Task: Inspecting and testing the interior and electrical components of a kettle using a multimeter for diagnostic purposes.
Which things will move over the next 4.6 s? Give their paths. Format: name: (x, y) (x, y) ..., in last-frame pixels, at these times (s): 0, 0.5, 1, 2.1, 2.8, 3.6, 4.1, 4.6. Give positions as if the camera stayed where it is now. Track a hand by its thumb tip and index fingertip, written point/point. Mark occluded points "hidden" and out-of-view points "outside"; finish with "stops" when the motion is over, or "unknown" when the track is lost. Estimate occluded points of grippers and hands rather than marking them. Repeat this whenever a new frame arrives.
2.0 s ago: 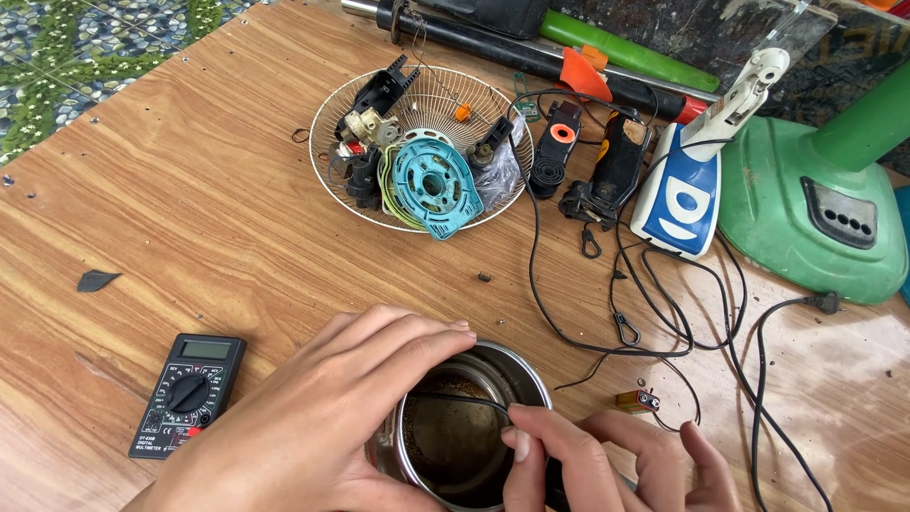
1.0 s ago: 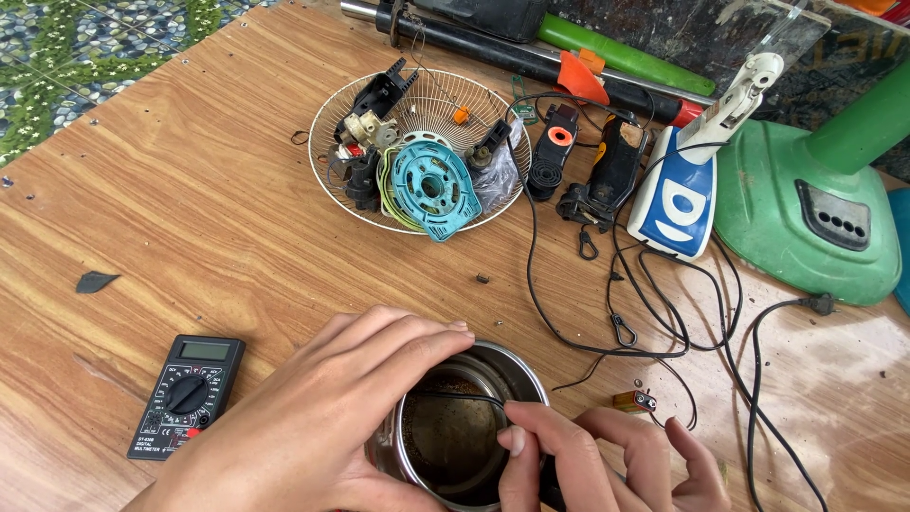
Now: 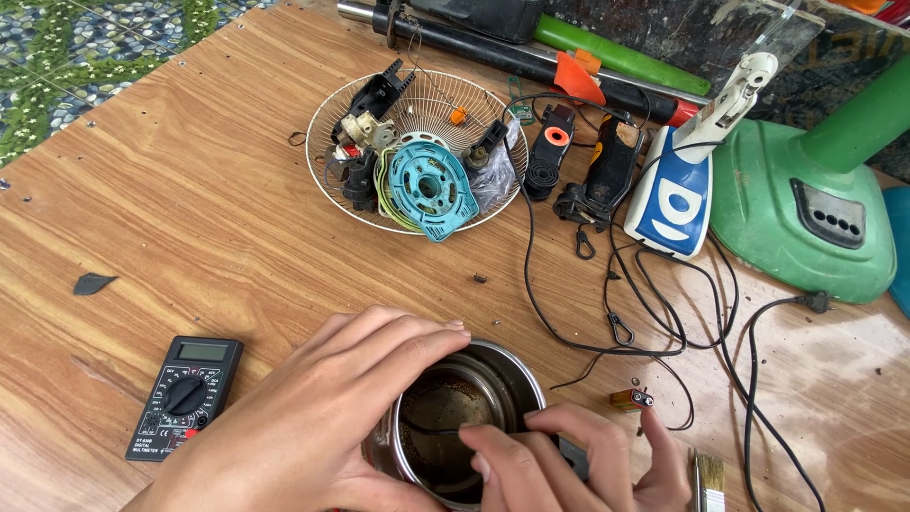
lidless steel kettle with black handle: (454, 434) (452, 430) (449, 430) (465, 415) (455, 450) (464, 457) (473, 448) (500, 369)
black multimeter test lead: (446, 431) (432, 419) (429, 452) hidden outside outside outside outside
left hand: outside/(465, 341) (447, 510)/(466, 342) outside/(463, 345) (411, 481)/(458, 339) outside/(437, 325) outside/(481, 366) outside/(488, 356) (489, 433)/(480, 251)
right hand: (498, 431)/(471, 432) (477, 431)/(457, 418) (484, 441)/(453, 454) (621, 439)/(606, 412) (694, 504)/(700, 477) (674, 465)/(671, 408) (715, 485)/(721, 457) (805, 499)/(820, 479)

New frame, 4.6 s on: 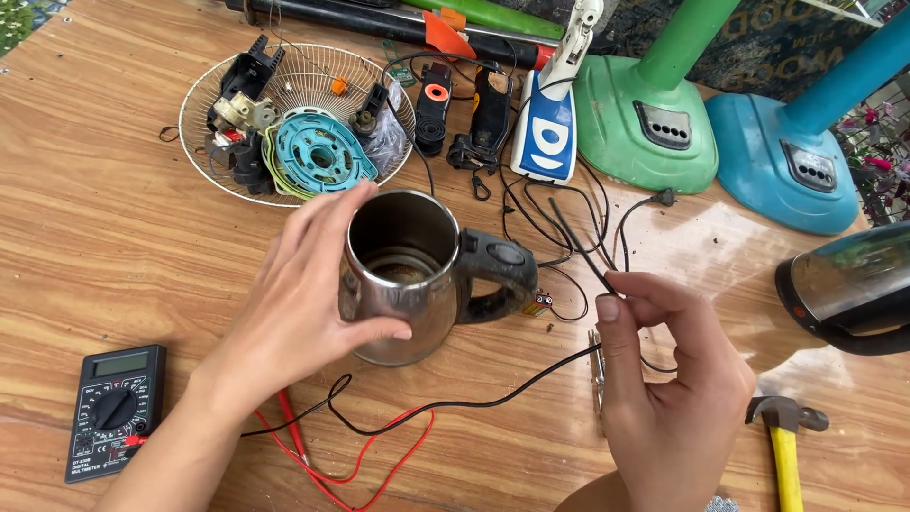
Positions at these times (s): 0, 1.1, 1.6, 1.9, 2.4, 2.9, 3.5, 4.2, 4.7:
lidless steel kettle with black handle: (407, 284) (401, 237) stops
black multimeter test lead: (498, 402) (491, 374) (474, 352) (423, 351) (479, 369) (469, 349) (455, 377) (466, 419) (448, 369)
left hand: (410, 339)/(365, 186) (409, 413)/(401, 393) (359, 369)/(349, 349) (330, 349)/(333, 339) (341, 366)/(340, 345) (352, 369)/(356, 322) (344, 325)/(343, 260) (364, 343)/(361, 257) (365, 347)/(361, 264)
right hand: (615, 300)/(622, 285) (639, 302)/(647, 317) (700, 316)/(663, 339) unknown

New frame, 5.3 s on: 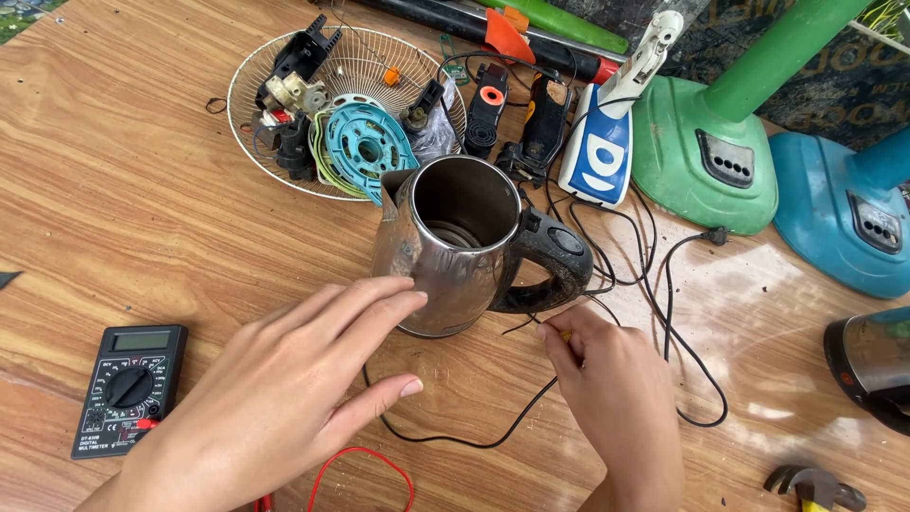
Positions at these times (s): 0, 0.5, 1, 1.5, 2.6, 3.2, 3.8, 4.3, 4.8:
black multimeter test lead: (481, 445) (475, 472) (463, 453) (449, 443) (432, 409) (430, 400) (426, 423) (427, 432) (433, 437)
left hand: (415, 386)/(419, 298) (422, 362)/(435, 250) (427, 337)/(448, 241) (431, 341)/(413, 324) (406, 284)/(398, 276) (405, 292)/(399, 286) (419, 298)/(433, 277) (428, 314)/(427, 309) (437, 327)/(433, 330)
right hand: (547, 332)/(552, 347) (520, 352)/(523, 358) (480, 334)/(494, 334) (472, 338)/(478, 333) (457, 322)/(463, 330) (470, 307)/(475, 291) (455, 325)/(451, 297) (441, 330)/(440, 283) (445, 341)/(459, 340)

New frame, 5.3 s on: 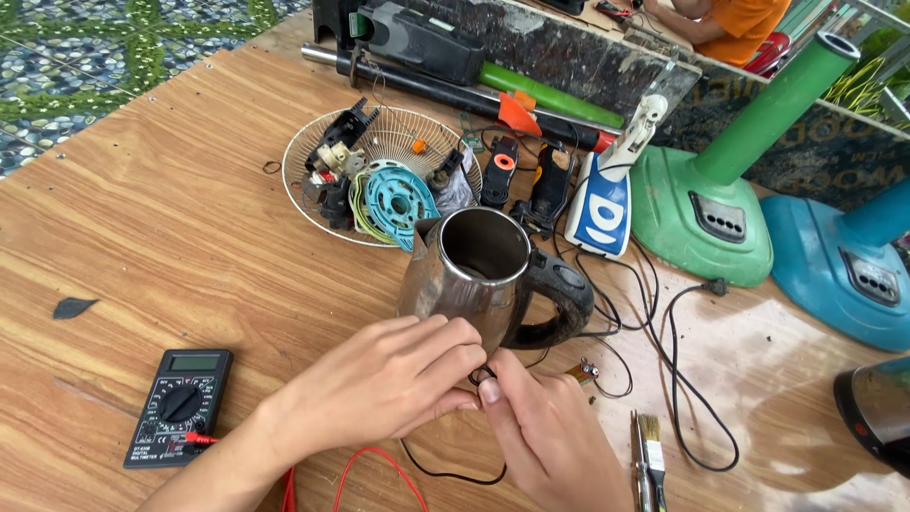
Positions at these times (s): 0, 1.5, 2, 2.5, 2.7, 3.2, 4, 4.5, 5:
black multimeter test lead: (458, 478) outside outside outside outside (460, 505) (443, 499) (435, 508) outside
left hand: (478, 394)/(469, 366) outside outside outside/(428, 501) (463, 453)/(454, 446) (444, 399)/(455, 381) (462, 422)/(457, 406) (466, 415)/(478, 383) (462, 429)/(471, 406)
right hand: (484, 388)/(500, 409) outside outside outside/(480, 505) (508, 473)/(497, 442) (517, 408)/(524, 392) (494, 395)/(499, 380) (466, 438)/(473, 395) (471, 445)/(465, 416)

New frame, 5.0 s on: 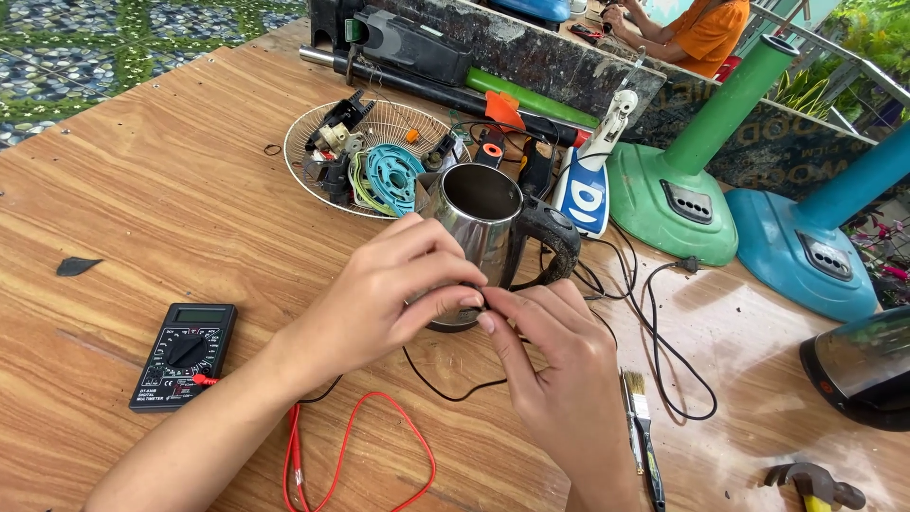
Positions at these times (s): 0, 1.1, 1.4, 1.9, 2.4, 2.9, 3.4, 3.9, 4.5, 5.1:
black multimeter test lead: (464, 397) (465, 430) (464, 427) (452, 400) (461, 384) (453, 393) (450, 390) (447, 392) (443, 390) (438, 396)
left hand: (478, 296)/(485, 280) (468, 395)/(435, 369) (472, 388)/(441, 370) (469, 333)/(462, 315) (480, 285)/(475, 263) (472, 260)/(472, 253) (460, 245)/(457, 240) (456, 244)/(449, 244) (457, 247)/(447, 220) (456, 249)/(470, 209)
right hand: (485, 317)/(477, 297) (490, 373)/(476, 386) (488, 375)/(475, 387) (488, 343)/(491, 342) (534, 293)/(542, 281) (525, 287)/(525, 268) (501, 274)/(499, 260) (493, 264)/(496, 270) (492, 264)/(497, 259) (487, 269)/(496, 261)

